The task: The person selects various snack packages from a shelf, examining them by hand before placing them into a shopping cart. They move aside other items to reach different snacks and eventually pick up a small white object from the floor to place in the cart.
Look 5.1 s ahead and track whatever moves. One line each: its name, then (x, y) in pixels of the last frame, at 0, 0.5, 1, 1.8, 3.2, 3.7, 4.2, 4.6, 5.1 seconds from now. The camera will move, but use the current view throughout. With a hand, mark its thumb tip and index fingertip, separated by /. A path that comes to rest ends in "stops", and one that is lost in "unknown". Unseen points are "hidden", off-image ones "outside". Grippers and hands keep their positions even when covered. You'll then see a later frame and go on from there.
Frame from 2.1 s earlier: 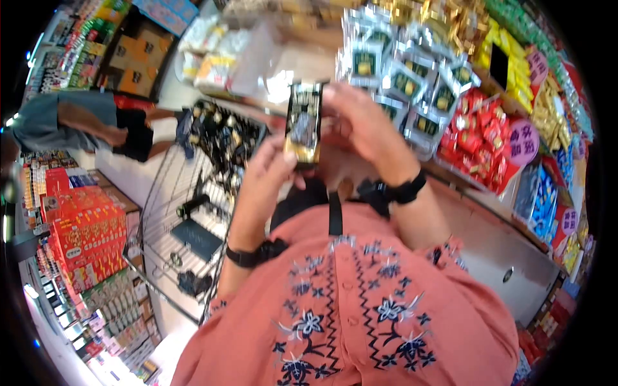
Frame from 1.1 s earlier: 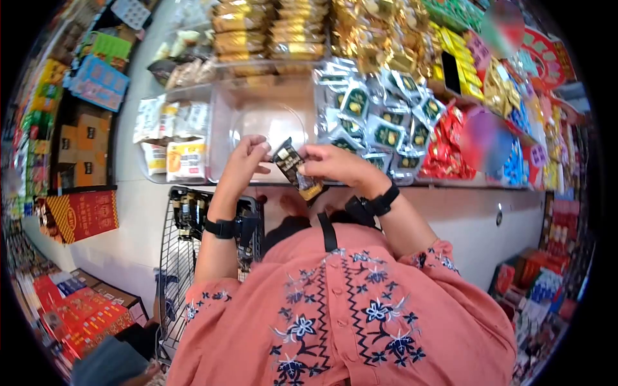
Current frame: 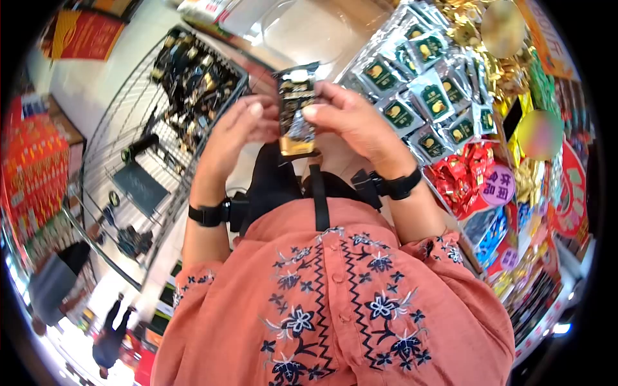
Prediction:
black and gold snack packet: (297, 112) (266, 179) (265, 154) (267, 154) (241, 193) (249, 151) (379, 58) (417, 39) (423, 55)
small silver-white sachet: hidden (291, 114) (291, 114) (294, 112) (508, 89) (491, 60) stops
left hand: (256, 106)/(269, 101) (264, 191)/(268, 187) (265, 159)/(269, 161) (267, 159)/(271, 159) (239, 208)/(244, 200) (247, 169)/(253, 160) (360, 98)/(353, 70) outside outside
right hand: (309, 108)/(301, 101) (275, 173)/(275, 175) (299, 138)/(301, 136) (296, 121)/(294, 116) (516, 130)/(508, 110) (517, 77)/(509, 70) (423, 78)/(389, 55) (442, 37)/(419, 23) (445, 55)/(424, 41)

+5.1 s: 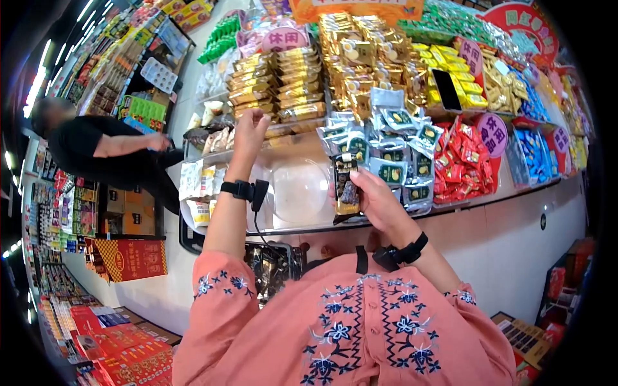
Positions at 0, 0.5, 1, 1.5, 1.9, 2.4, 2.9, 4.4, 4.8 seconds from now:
black and gold snack packet: (347, 186) (347, 186) (353, 187) (350, 186) (342, 178) (327, 181) (324, 184) (319, 193) (318, 196)
yellow and gold snack packet: (251, 85) (251, 85) (251, 85) (253, 86) (271, 150) (286, 184) (283, 186) (271, 193) (271, 195)
left hand: (267, 116)/(261, 114) (240, 96)/(236, 86) (244, 99)/(243, 85) (242, 96)/(243, 86) (263, 148)/(264, 145) (278, 194)/(278, 186) (267, 191)/(281, 182) (255, 201)/(265, 187) (255, 203)/(263, 191)
right hand: (354, 173)/(341, 175) (357, 179)/(343, 174) (362, 179)/(349, 173) (358, 178)/(346, 174) (350, 167)/(336, 166) (334, 172)/(319, 171) (333, 174)/(317, 173) (326, 182)/(312, 180) (325, 185)/(312, 184)

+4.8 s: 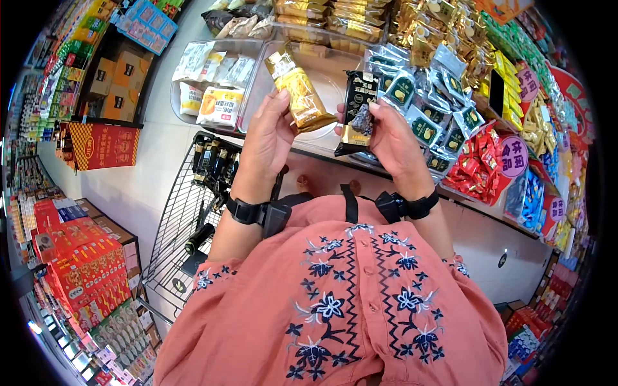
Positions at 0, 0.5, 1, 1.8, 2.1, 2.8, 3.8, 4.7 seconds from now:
black and gold snack packet: (358, 113) (356, 114) (360, 113) (378, 118) (373, 117) (366, 107) (296, 78) (310, 102)
yellow and gold snack packet: (298, 91) (296, 91) (268, 33) outside outside outside stops
left hand: (281, 90)/(293, 82) (281, 91)/(291, 84) (264, 31)/(264, 22) outside outside (298, 7)/outside (276, 87)/(288, 93) (290, 117)/(297, 118)
right hand: (373, 104)/(356, 97) (371, 106)/(353, 98) (373, 107)/(356, 97) (390, 115)/(376, 105) (385, 113)/(372, 105) (378, 102)/(369, 93) (346, 99)/(337, 96) (325, 89)/(320, 92)

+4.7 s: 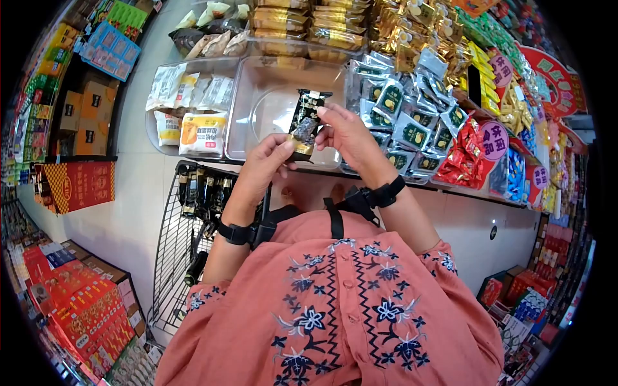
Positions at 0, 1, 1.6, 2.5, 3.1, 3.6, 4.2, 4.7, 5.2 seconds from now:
black and gold snack packet: (307, 124) (300, 127) (264, 81) (268, 83) (267, 81) (267, 84) (243, 103) stops
left hand: (289, 142)/(294, 142) (287, 147)/(290, 143) (232, 122)/(235, 117) (206, 187)/(209, 184) (208, 197)/(212, 193) (194, 214)/(199, 210) (192, 218)/(195, 216) (204, 198)/(186, 195) (183, 206)/(188, 206)
right hand: (322, 110)/(315, 111) (314, 120)/(307, 120) (274, 87)/(279, 80) (280, 85)/(286, 78) (283, 79)/(285, 80) (286, 79)/(287, 81) (268, 70)/(265, 72) (220, 160)/(219, 163) (206, 178)/(207, 181)

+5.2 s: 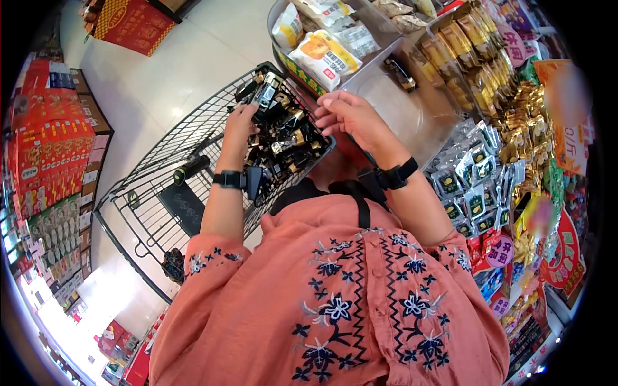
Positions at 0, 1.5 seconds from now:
black and gold snack packet: (264, 96) (422, 108)
left hand: (255, 104)/(257, 108) (406, 116)/(400, 107)
right hand: (328, 100)/(320, 103) (449, 91)/(433, 83)

